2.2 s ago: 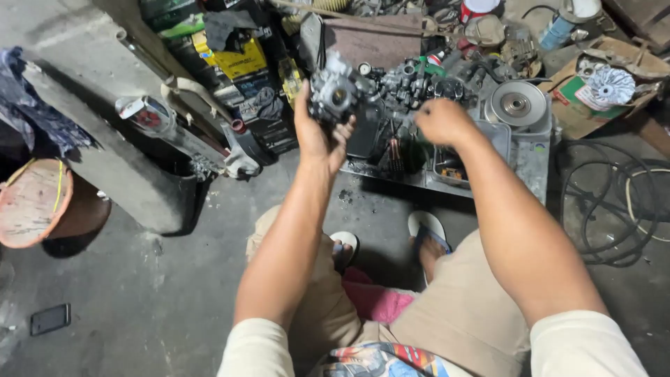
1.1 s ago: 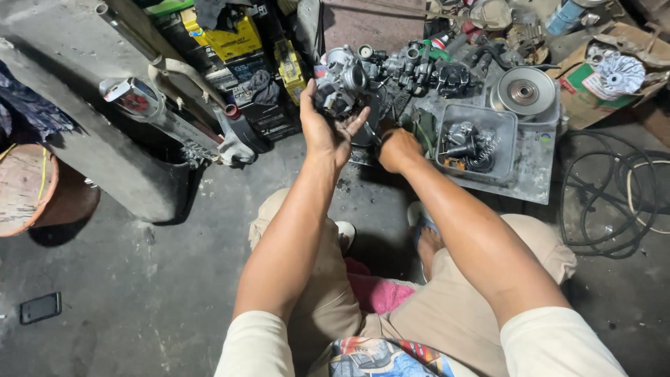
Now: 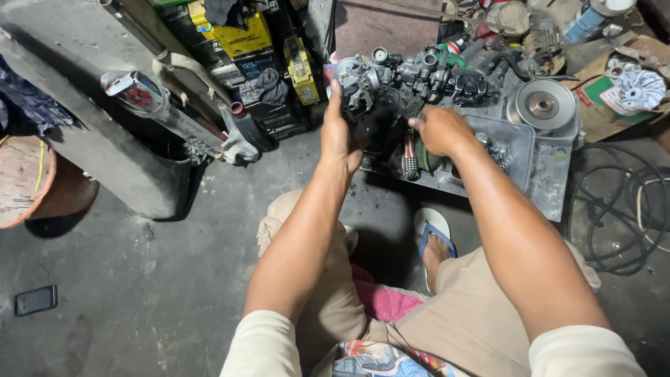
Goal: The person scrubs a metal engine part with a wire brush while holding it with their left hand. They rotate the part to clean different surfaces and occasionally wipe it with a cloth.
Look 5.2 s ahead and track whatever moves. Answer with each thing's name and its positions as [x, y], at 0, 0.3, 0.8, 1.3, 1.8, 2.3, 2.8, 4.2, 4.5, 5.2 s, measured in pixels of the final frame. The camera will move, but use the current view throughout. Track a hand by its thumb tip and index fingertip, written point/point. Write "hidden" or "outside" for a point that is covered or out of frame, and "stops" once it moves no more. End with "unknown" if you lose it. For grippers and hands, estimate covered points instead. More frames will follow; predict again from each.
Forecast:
small brush with green and black handle: [412, 121] [416, 107] [426, 87] [423, 88] [423, 89] [435, 77] [418, 91] [420, 94] [424, 88] [415, 99]
left hand: [338, 70]/[362, 78] [338, 75]/[334, 85] [344, 80]/[330, 95] [342, 86]/[331, 95] [344, 84]/[337, 98] [351, 84]/[341, 97] [366, 90]/[342, 92] [382, 101]/[342, 92] [377, 100]/[337, 90] [383, 105]/[345, 96]
right hand: [416, 120]/[424, 120] [425, 125]/[431, 120] [439, 89]/[443, 91] [433, 93]/[447, 86] [438, 92]/[446, 89] [452, 85]/[463, 81] [439, 97]/[450, 94] [433, 102]/[446, 100] [442, 96]/[459, 100] [427, 107]/[438, 105]

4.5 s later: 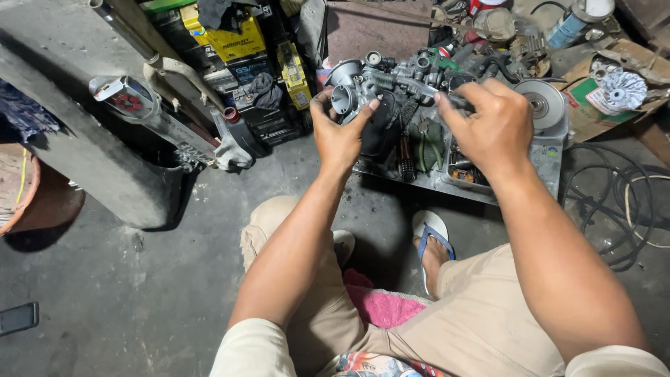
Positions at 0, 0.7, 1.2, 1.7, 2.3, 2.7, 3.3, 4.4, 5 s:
silver metal carburetor: [349, 90] [351, 96] [348, 96] [346, 96] [345, 95] [349, 93] [354, 92] [356, 104] [345, 98]
small brush with green and black handle: [421, 89] [411, 100] [409, 105] [406, 103] [406, 106] [412, 93] [421, 88] [405, 106] [410, 106]
left hand: [374, 102]/[333, 92] [380, 107]/[341, 99] [378, 106]/[338, 97] [376, 104]/[336, 97] [373, 104]/[334, 100] [374, 103]/[335, 97] [370, 98]/[336, 98] [332, 81]/[352, 100] [317, 78]/[340, 95]
right hand: [439, 97]/[455, 100] [424, 108]/[435, 106] [419, 112]/[432, 113] [417, 114]/[430, 113] [416, 114]/[430, 116] [425, 103]/[436, 104] [436, 100]/[450, 103] [424, 111]/[432, 110] [424, 113]/[435, 115]

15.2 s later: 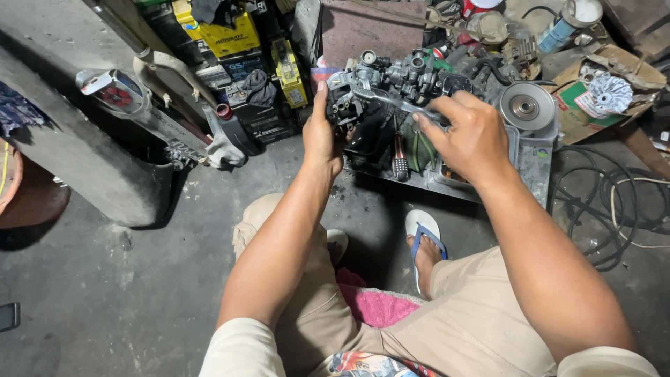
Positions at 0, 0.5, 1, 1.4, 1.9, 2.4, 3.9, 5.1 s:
small brush with green and black handle: [403, 105] [413, 105] [407, 104] [408, 106] [416, 92] [416, 91] [427, 97] [425, 96]
right hand: [422, 116]/[430, 112] [427, 113]/[440, 111] [424, 117]/[433, 112] [424, 117]/[435, 113] [432, 103]/[440, 103] [435, 104]/[443, 102] [441, 100]/[451, 105] [439, 99]/[448, 104]

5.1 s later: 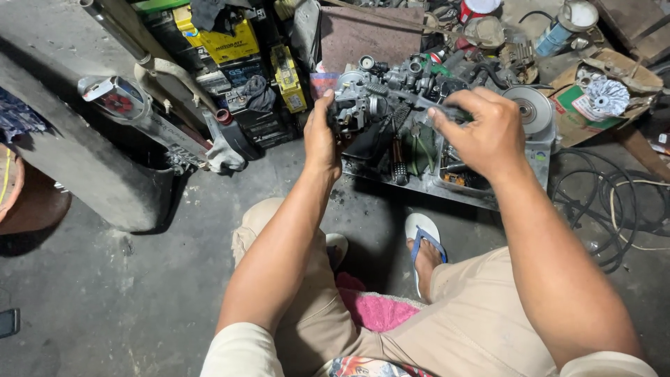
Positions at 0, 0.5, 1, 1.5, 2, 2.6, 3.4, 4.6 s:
silver metal carburetor: [355, 105] [355, 106] [356, 104] [351, 104] [347, 107] [347, 108] [360, 104] [370, 95]
left hand: [335, 87]/[339, 100] [331, 89]/[344, 102] [337, 89]/[344, 99] [330, 89]/[343, 100] [322, 89]/[339, 102] [320, 90]/[337, 101] [336, 95]/[339, 100] [352, 102]/[343, 100]

